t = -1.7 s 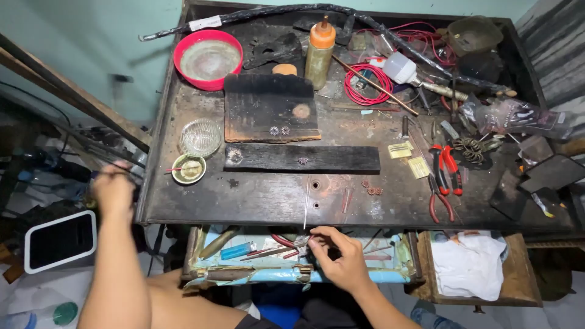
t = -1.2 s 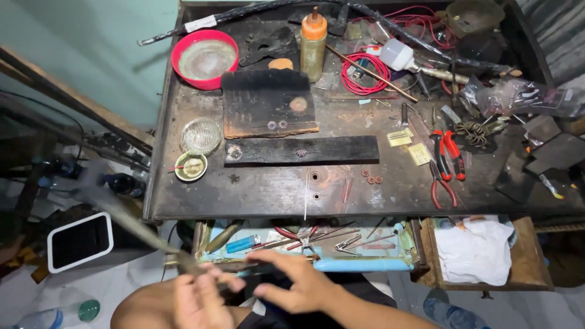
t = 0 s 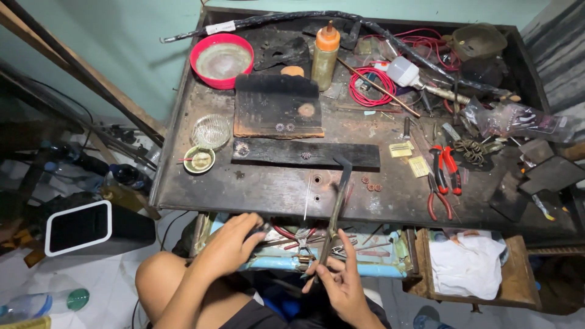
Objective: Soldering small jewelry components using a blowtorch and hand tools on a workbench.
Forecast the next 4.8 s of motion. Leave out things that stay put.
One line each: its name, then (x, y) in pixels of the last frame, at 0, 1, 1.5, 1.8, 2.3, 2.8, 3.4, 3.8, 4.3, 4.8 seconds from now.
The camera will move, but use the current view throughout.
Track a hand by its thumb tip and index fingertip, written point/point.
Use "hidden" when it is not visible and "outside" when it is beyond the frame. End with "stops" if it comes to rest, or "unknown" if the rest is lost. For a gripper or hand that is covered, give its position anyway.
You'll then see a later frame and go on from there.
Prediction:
bent-neck metal blowtorch: (333, 222) (314, 231) (289, 226) (277, 222) stops
blue lighter: (260, 229) (303, 195) (250, 235) stops
steel tweezers: (306, 197) (306, 197) (306, 197) (306, 197) (310, 201) (342, 170) (329, 179) stops
left hand: (263, 234)/(260, 230) (297, 177)/(311, 203) (284, 248)/(284, 235) (273, 240)/(270, 225) (279, 241)/(278, 231) (279, 239)/(276, 231) stops
right hand: (320, 268)/(341, 230) (299, 283)/(321, 244) (283, 275)/(296, 233) (303, 246)/(304, 223) (306, 222)/(317, 208) (345, 181)/(346, 173) (336, 185)/(335, 181) stops

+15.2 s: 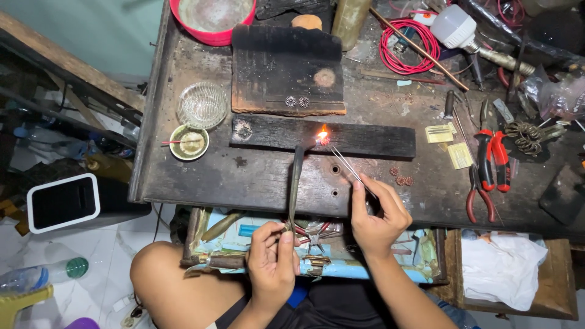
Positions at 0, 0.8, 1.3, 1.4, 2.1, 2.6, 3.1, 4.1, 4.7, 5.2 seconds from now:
bent-neck metal blowtorch: (292, 211) (279, 207) (166, 212) (106, 238) hidden hidden hidden hidden hidden hidden
steel tweezers: (354, 174) (348, 174) (349, 177) (349, 179) (342, 179) (330, 173) (294, 129) stops
left hand: (288, 237)/(285, 228) (275, 234)/(272, 227) (184, 238)/(173, 243) (57, 224)/(52, 223) (95, 136)/(101, 129) (332, 190)/(335, 193) (283, 131)/(289, 129) (292, 131)/(295, 129) (285, 127)/(292, 128) (284, 127)/(291, 127)
right hand: (361, 182)/(361, 177) (358, 184)/(359, 181) (358, 186)/(359, 182) (357, 187)/(358, 183) (351, 189)/(355, 187) (332, 202)/(334, 204) (315, 272)/(318, 271) (311, 274)/(314, 270) stops

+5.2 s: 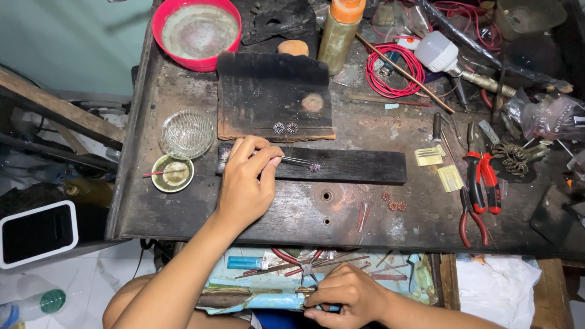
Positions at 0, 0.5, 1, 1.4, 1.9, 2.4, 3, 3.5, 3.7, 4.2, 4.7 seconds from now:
steel tweezers: (284, 159) (283, 159) (271, 168) (249, 215) (256, 219) (257, 220) (266, 235) (273, 242) (284, 245) (288, 245) (292, 243)
left hand: (274, 158)/(281, 157) (273, 158)/(282, 156) (262, 172)/(267, 165) (256, 216)/(258, 213) (253, 224)/(253, 224) (253, 223)/(253, 223) (260, 236)/(260, 240) (272, 249)/(274, 258) (283, 246)/(289, 260) (289, 247)/(294, 261) (291, 245)/(297, 258)

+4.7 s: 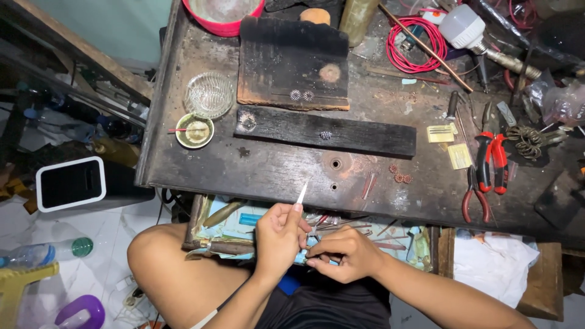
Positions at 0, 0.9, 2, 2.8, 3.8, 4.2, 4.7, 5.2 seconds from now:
steel tweezers: (298, 204) (296, 204) (270, 184) (270, 184) (274, 184) (274, 184) (275, 183) (277, 147)
left hand: (297, 205)/(301, 217) (298, 203)/(302, 217) (282, 183)/(278, 181) (282, 185)/(275, 184) (285, 186)/(280, 185) (284, 185)/(278, 185) (284, 185)/(278, 185) (292, 147)/(285, 147)
right hand: (307, 262)/(310, 257) (306, 262)/(309, 257) (306, 260)/(306, 257) (280, 265)/(285, 258) (280, 270)/(287, 262) (280, 270)/(286, 261) (280, 270)/(286, 261) (292, 222)/(295, 192)

